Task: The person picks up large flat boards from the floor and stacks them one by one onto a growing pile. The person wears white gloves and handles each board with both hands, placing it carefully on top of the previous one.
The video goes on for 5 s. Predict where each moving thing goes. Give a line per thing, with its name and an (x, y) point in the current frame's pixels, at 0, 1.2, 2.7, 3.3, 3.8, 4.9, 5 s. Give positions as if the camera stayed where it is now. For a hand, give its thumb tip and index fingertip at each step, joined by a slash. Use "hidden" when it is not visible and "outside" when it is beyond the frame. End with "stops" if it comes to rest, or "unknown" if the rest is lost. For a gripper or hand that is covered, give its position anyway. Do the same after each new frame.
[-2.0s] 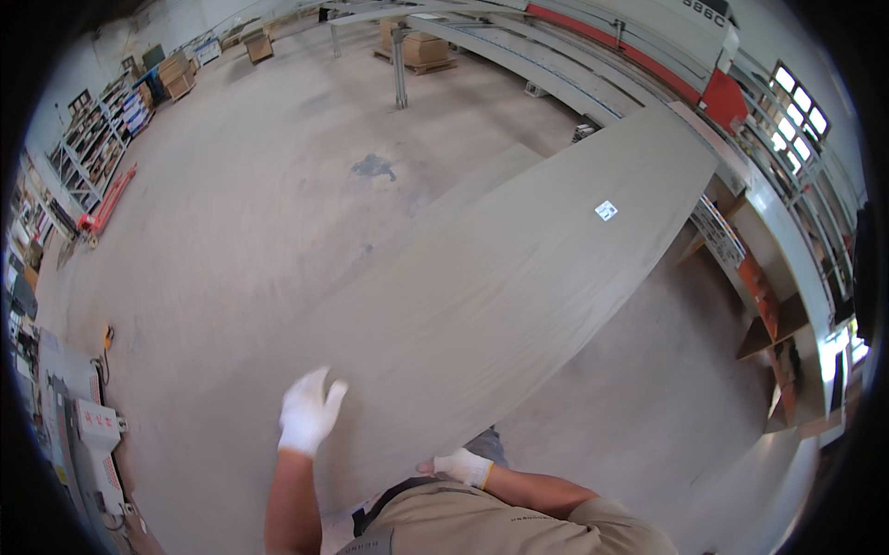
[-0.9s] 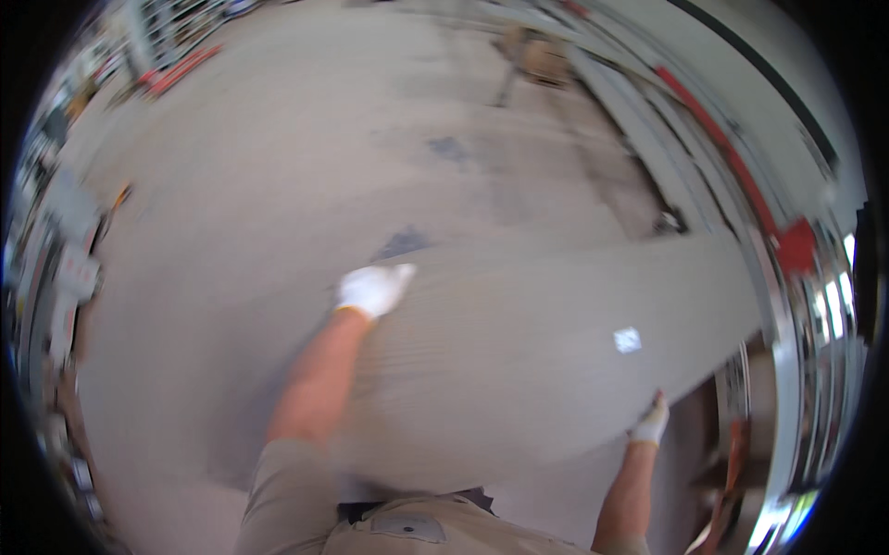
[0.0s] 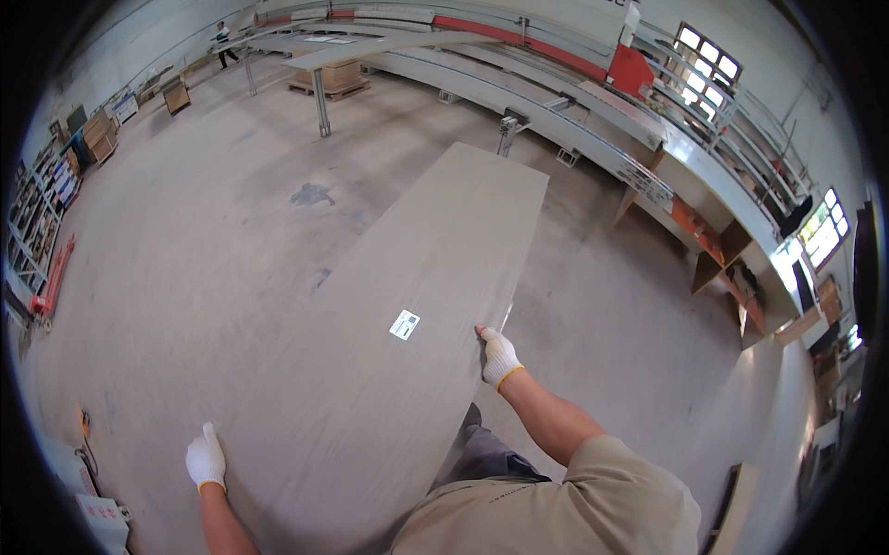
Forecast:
large gray wood-grain board: (389, 340) (387, 355) (381, 368) (372, 342) (372, 342) hidden hidden
large gray wood-grain board: (382, 46) (382, 46) (382, 46) (382, 46) (561, 125) (510, 206) (491, 217)
left hand: (206, 422)/(209, 447) (230, 408)/(233, 421) (233, 422)/(239, 437) (233, 412)/(233, 423) (324, 317)/(305, 306) (293, 439)/(318, 447) (289, 464)/(310, 481)
right hand: (477, 327)/(473, 328) (450, 344)/(452, 320) (418, 348)/(412, 322) (430, 332)/(429, 315) (585, 187)/(578, 190) (518, 296)/(509, 295) (498, 327)/(490, 325)

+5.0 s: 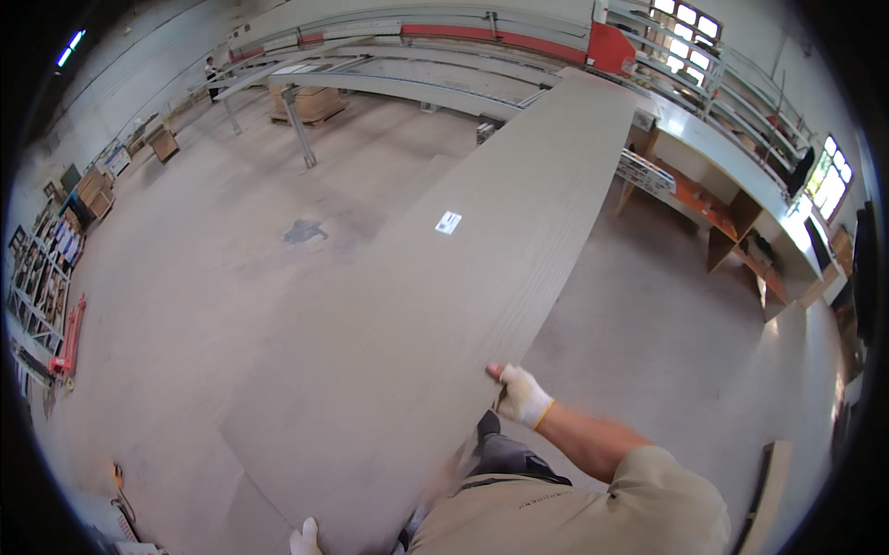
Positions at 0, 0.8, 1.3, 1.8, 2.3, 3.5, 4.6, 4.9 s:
large gray wood-grain board: (438, 284) (442, 301) (466, 261) (425, 341) (369, 409) (371, 400) (357, 417) (357, 417)
left hand: (299, 517)/(324, 529) (338, 360)/(322, 355) (340, 317)/(332, 346) (273, 406)/(274, 430) (227, 483)/(234, 502) (240, 458)/(239, 466) (254, 451)/(257, 461) (253, 451)/(257, 461)
right hand: (490, 365)/(482, 362) (528, 367)/(512, 374) (586, 230)/(578, 238) (556, 301)/(545, 304) (496, 367)/(488, 368) (454, 418)/(458, 405) (426, 395)/(420, 368) (426, 394)/(420, 368)

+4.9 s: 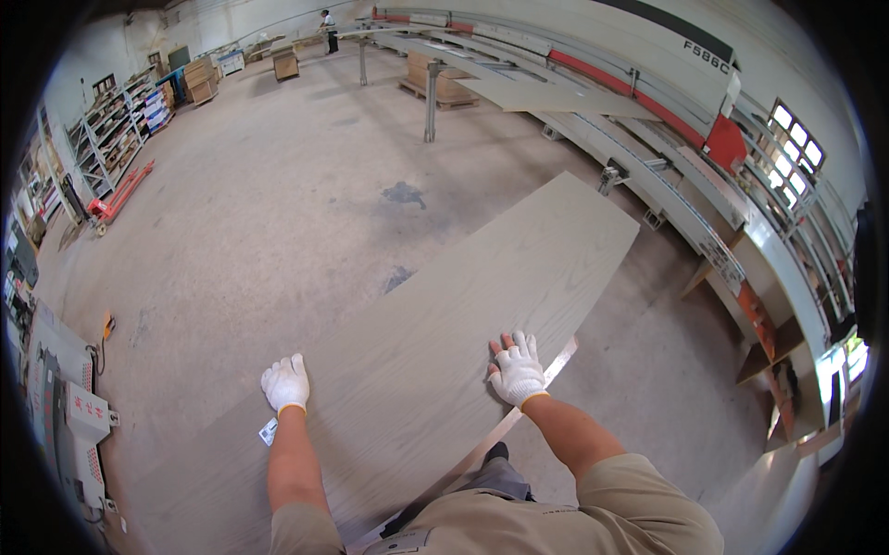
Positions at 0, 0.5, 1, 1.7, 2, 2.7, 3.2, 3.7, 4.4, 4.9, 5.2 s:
large gray wood-grain board: (549, 97) (549, 97) (549, 97) (549, 97) (660, 168) (664, 180) (630, 188) (442, 333) (581, 269) (593, 271) (569, 287)
left hand: (295, 356)/(290, 368) (296, 356)/(292, 369) (296, 356)/(291, 369) (404, 341)/(400, 340) (505, 331)/(505, 333) (586, 253)/(586, 262) (459, 328)/(456, 317) (292, 455)/(291, 470) (457, 293)/(439, 280) (467, 250)/(445, 271) (420, 274)/(400, 300)
right hand: (494, 368)/(497, 344) (496, 367)/(498, 343) (494, 367)/(497, 343) (557, 317)/(536, 312) (669, 238)/(646, 236) (628, 257)/(619, 254) (566, 331)/(549, 324) (565, 379)/(549, 362) (555, 415)/(547, 415) (662, 279)/(654, 282) (643, 307)/(636, 307)

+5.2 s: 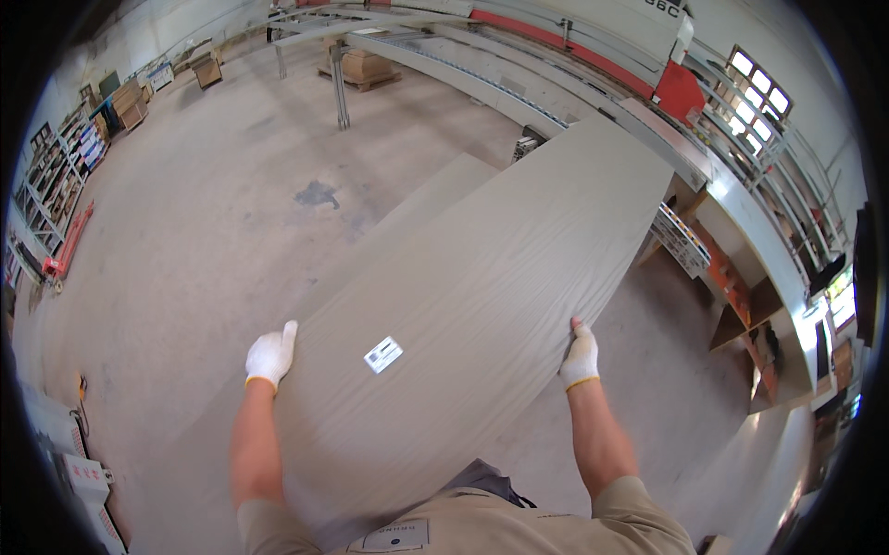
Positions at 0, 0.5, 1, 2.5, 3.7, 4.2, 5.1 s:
large gray wood-grain board: (444, 333) (353, 407) (314, 416) (377, 357) stops
left hand: (289, 324)/(283, 348) (202, 412)/(204, 431) (171, 437)/(172, 452) (198, 418)/(203, 429) (199, 417)/(203, 432) (194, 422)/(198, 432) (471, 179)/(459, 201)
right hand: (573, 316)/(566, 314) (480, 393)/(480, 391) (429, 416)/(427, 410) (399, 396)/(405, 365) unknown

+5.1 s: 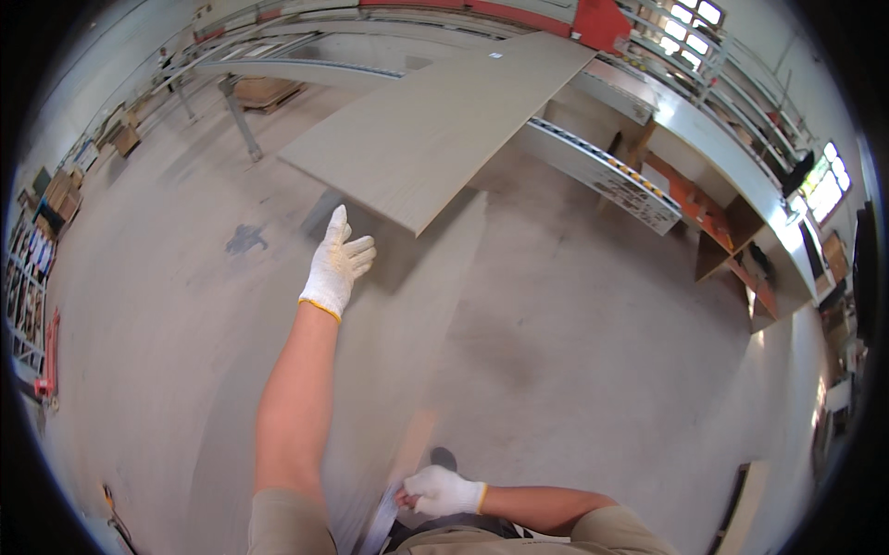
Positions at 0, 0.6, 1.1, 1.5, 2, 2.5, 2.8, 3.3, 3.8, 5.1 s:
large gray wood-grain board: (444, 125) (504, 154) (509, 159) (460, 228) (342, 350) (341, 394) (355, 401) (402, 343) (395, 354) (300, 424)
left hand: (338, 211)/(347, 231) (477, 240)/(481, 243) (485, 258)/(488, 261) (369, 378)/(376, 358) outside/(233, 547) outside (210, 528)/(202, 521) (242, 388)/(239, 396) (231, 403)/(235, 423) (164, 523)/(173, 534)
right hand: (415, 502)/(406, 500) (454, 478)/(448, 473) (467, 496)/(465, 488) (481, 433)/(480, 422) (449, 385)/(440, 371) (375, 536)/(374, 532) outside (531, 349)/(510, 344) (531, 321)/(522, 313) (368, 476)/(363, 468)

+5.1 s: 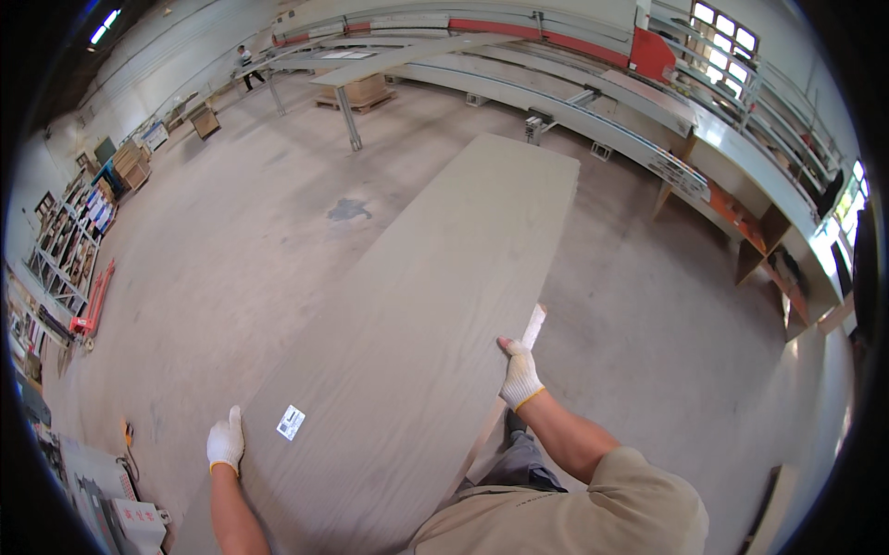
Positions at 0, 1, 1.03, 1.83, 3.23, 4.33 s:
large gray wood-grain board: (403, 347) (422, 332) stops
large gray wood-grain board: (403, 57) (403, 57) (403, 57) (403, 57) (403, 57) (577, 160)
left hand: (234, 410)/(232, 432) (260, 412)/(266, 431) (260, 412)/(266, 431) (260, 409)/(264, 428) (370, 345)/(357, 340) (504, 237)/(505, 238)
right hand: (500, 338)/(493, 336) (460, 328)/(465, 306) (460, 327)/(466, 305) (461, 325)/(466, 301) (492, 290)/(495, 277) (539, 267)/(525, 266)

